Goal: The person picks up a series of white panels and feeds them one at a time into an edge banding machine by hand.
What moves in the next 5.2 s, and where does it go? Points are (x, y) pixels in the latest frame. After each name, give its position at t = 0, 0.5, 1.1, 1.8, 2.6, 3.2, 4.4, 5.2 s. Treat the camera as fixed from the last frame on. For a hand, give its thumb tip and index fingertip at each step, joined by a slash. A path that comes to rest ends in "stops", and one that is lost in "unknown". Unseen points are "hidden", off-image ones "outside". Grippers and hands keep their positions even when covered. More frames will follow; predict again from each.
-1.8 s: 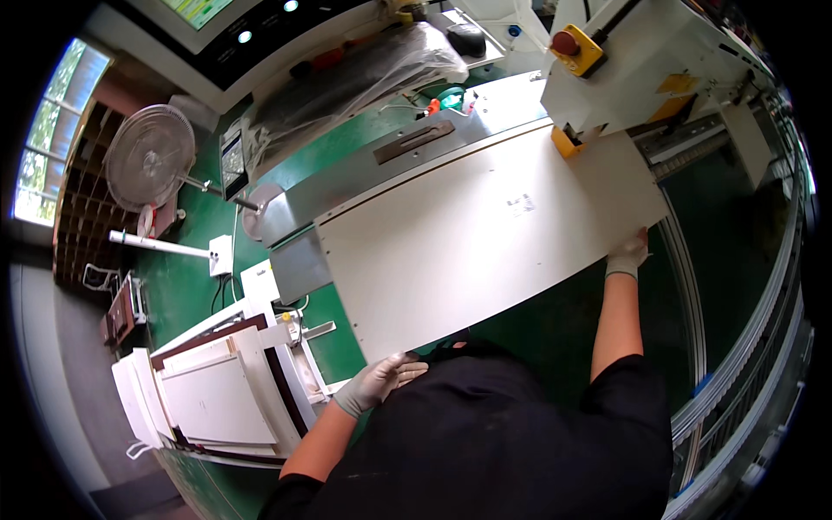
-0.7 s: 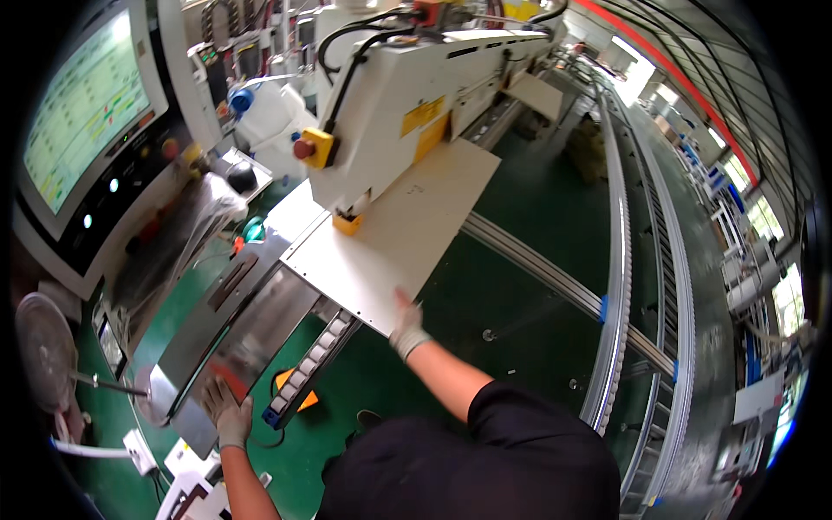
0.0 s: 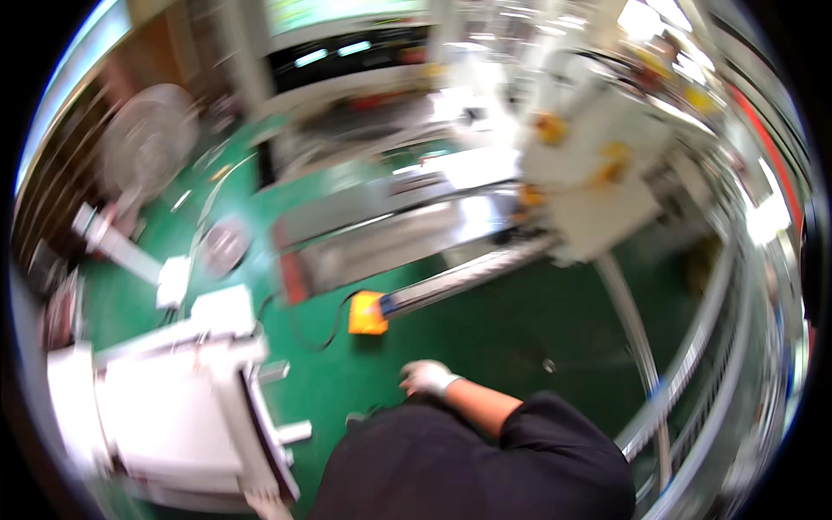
long white grooved panel: (169, 422) (167, 426) (179, 442) (215, 429) (222, 412) (191, 415) (277, 377) (357, 320)
left hand: (247, 440)/(256, 437) (242, 458)/(252, 460) (283, 472)/(293, 466) (230, 455)/(235, 440) (220, 454)/(225, 428) (202, 448)/(209, 416) (183, 428)/(185, 407) (201, 425)/(207, 408)
right hand: (405, 386)/(406, 375) (382, 415)/(381, 404) (310, 437)/(311, 430) (334, 354)/(333, 358) (387, 356)/(388, 341) (476, 315)/(464, 302) (483, 227)/(476, 227) (494, 299)/(493, 297)

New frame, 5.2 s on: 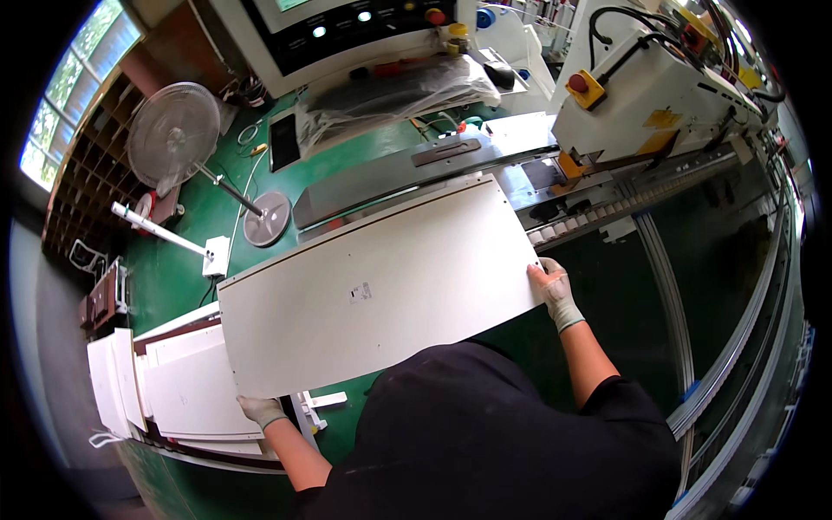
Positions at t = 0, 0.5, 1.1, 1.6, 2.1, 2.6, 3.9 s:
long white grooved panel: (377, 286) (483, 204) (510, 204) (549, 151) (560, 128) (614, 181) (697, 162)
left hand: (236, 391)/(243, 375) (274, 357)/(287, 343) (392, 341)/(397, 334) (456, 230)/(453, 198) (497, 210)/(492, 177) (500, 206)/(493, 179) (377, 310)/(364, 285)
right hand: (530, 265)/(530, 263) (563, 254)/(542, 246) (633, 238)/(625, 232) (527, 281)/(505, 278) (601, 253)/(578, 243) (630, 237)/(612, 233) (562, 344)/(561, 352)

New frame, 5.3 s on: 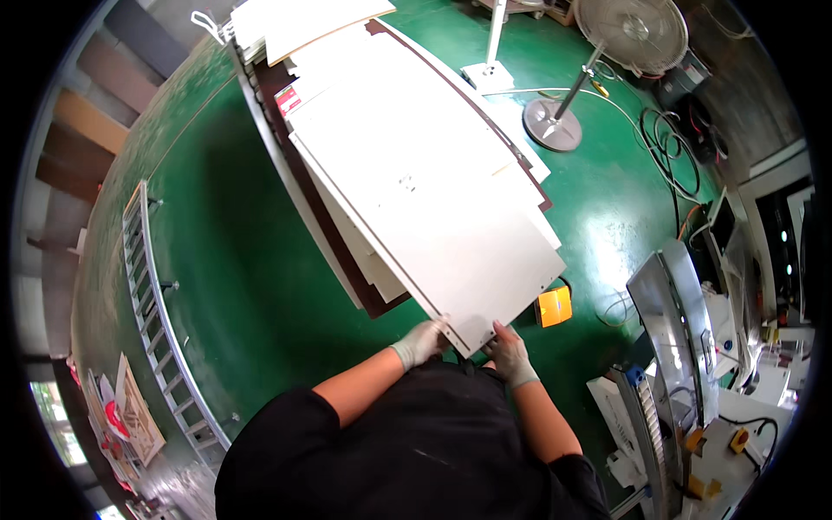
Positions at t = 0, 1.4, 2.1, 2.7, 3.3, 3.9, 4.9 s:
long white grooved panel: (419, 208) (637, 326) (637, 334) (651, 370) (677, 413) (698, 436) (679, 463)
left hand: (445, 314)/(455, 322) (533, 288)/(549, 304) (467, 174)/(479, 176) (500, 197)/(500, 201) (543, 294)/(535, 300) (648, 365)/(667, 351) (664, 387)/(677, 375)
right hand: (498, 321)/(489, 318) (624, 428)/(606, 436) (630, 441)/(624, 432) (628, 449)/(629, 430) (635, 479)/(636, 467) (628, 452)/(627, 439) (627, 475)/(625, 468)

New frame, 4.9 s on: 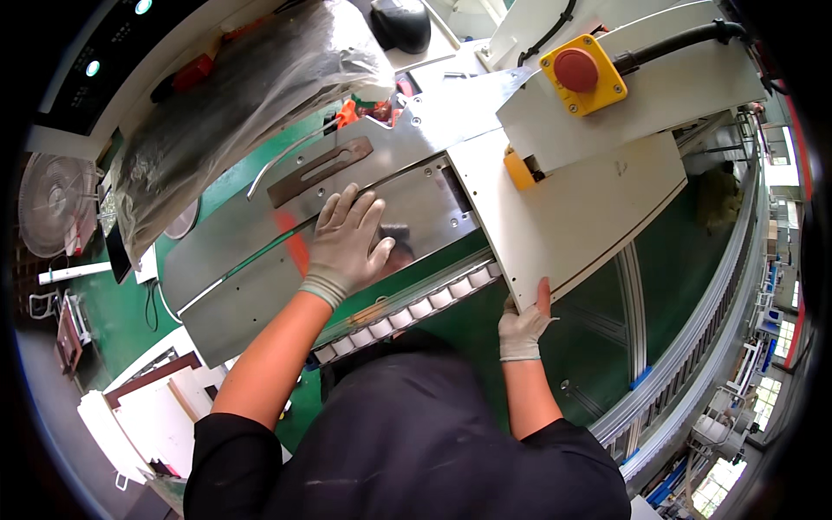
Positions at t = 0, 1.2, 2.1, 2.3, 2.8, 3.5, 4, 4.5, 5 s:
long white grooved panel: (572, 208) (694, 223) hidden hidden hidden hidden hidden hidden hidden
squarish white grooved panel: (162, 422) (162, 422) (183, 435) (181, 427) (178, 420) (216, 442) (216, 428) (220, 435) (247, 451)
left hand: (385, 241)/(378, 202) (249, 412)/(232, 405) (241, 445)/(230, 453) (244, 447)/(223, 450) (230, 455)/(237, 454) (245, 482)/(243, 484) (290, 475)/(307, 467) (266, 474)/(270, 459) (262, 475)/(276, 468)
right hand: (547, 281)/(535, 275) (432, 313)/(434, 315) (340, 377)/(345, 373) (368, 398)/(372, 391) (343, 392)/(349, 387) (276, 405)/(285, 395) (263, 393)/(268, 387) (277, 428)/(283, 421) (283, 467)/(279, 452)

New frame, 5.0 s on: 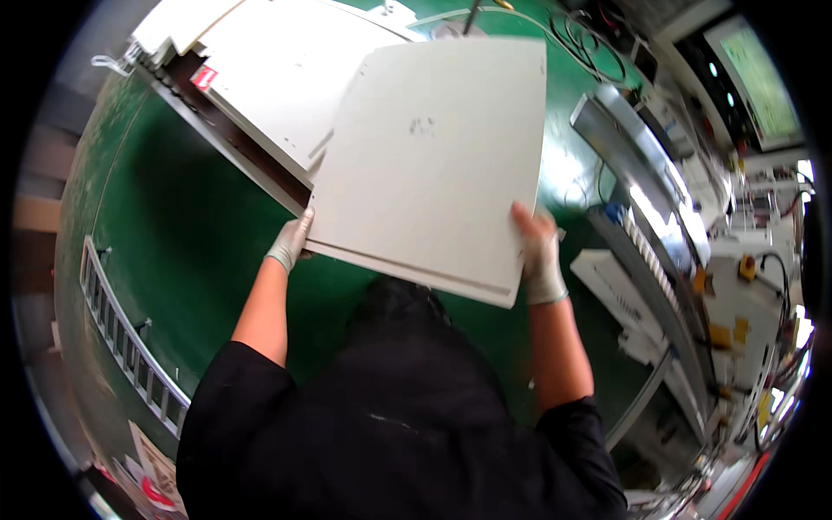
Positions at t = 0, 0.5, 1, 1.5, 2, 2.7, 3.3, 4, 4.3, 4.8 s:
squarish white grooved panel: (429, 162) (565, 218) (656, 220) (618, 208) (625, 253) (668, 307) (709, 368) (702, 371) (717, 399) (717, 399)
left hand: (311, 207)/(316, 225) (363, 214)/(379, 214) (408, 142)/(435, 142) (438, 143)/(444, 155) (436, 196)/(433, 213) (521, 238)/(514, 250) (596, 307)/(577, 316) (519, 275)/(511, 282) (409, 222)/(401, 225) (321, 198)/(287, 193)
right hand: (515, 208)/(505, 200) (587, 317)/(580, 300) (560, 370)/(557, 359) (543, 329)/(534, 329) (543, 349)/(531, 352) (574, 350)/(564, 337) (621, 385)/(620, 370) (627, 389)/(626, 379) (615, 369)/(610, 367) (496, 315)/(501, 304)

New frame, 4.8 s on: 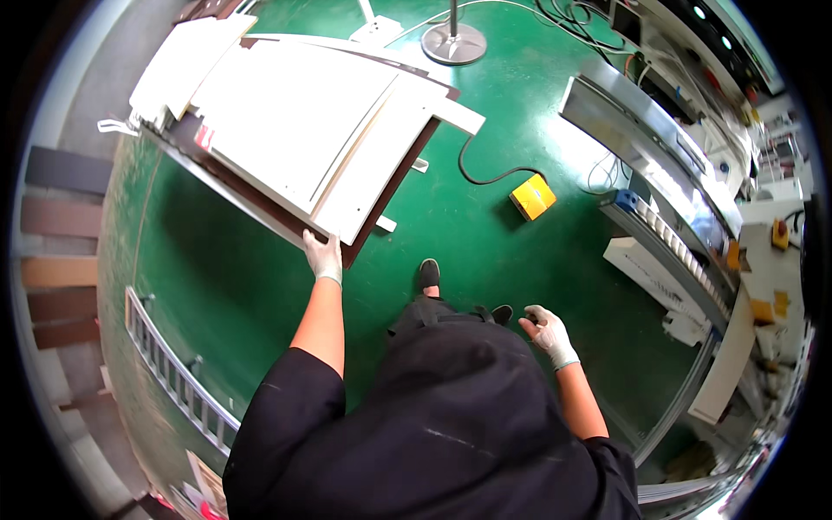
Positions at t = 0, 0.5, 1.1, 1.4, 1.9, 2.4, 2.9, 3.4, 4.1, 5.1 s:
squarish white grooved panel: (296, 123) (304, 124) (275, 105) (329, 88) (355, 183) (407, 206) (399, 199) (417, 189) (596, 307) (678, 399)
left hand: (336, 230)/(304, 229) (307, 202)/(285, 205) (291, 207)/(289, 208) (337, 228)/(335, 230) (292, 249)/(283, 240) (320, 261)/(317, 246) (295, 262)/(307, 258) (267, 237)/(283, 223) (419, 211)/(437, 210) (633, 387)/(679, 337)
right hand: (522, 322)/(528, 310) (503, 308)/(509, 299) (495, 296)/(495, 296) (449, 249)/(452, 250) (438, 227)/(430, 236) (541, 257)/(536, 263) (552, 256)/(535, 274) (571, 275)/(552, 284) (573, 376)/(569, 346) (598, 402)/(597, 375)

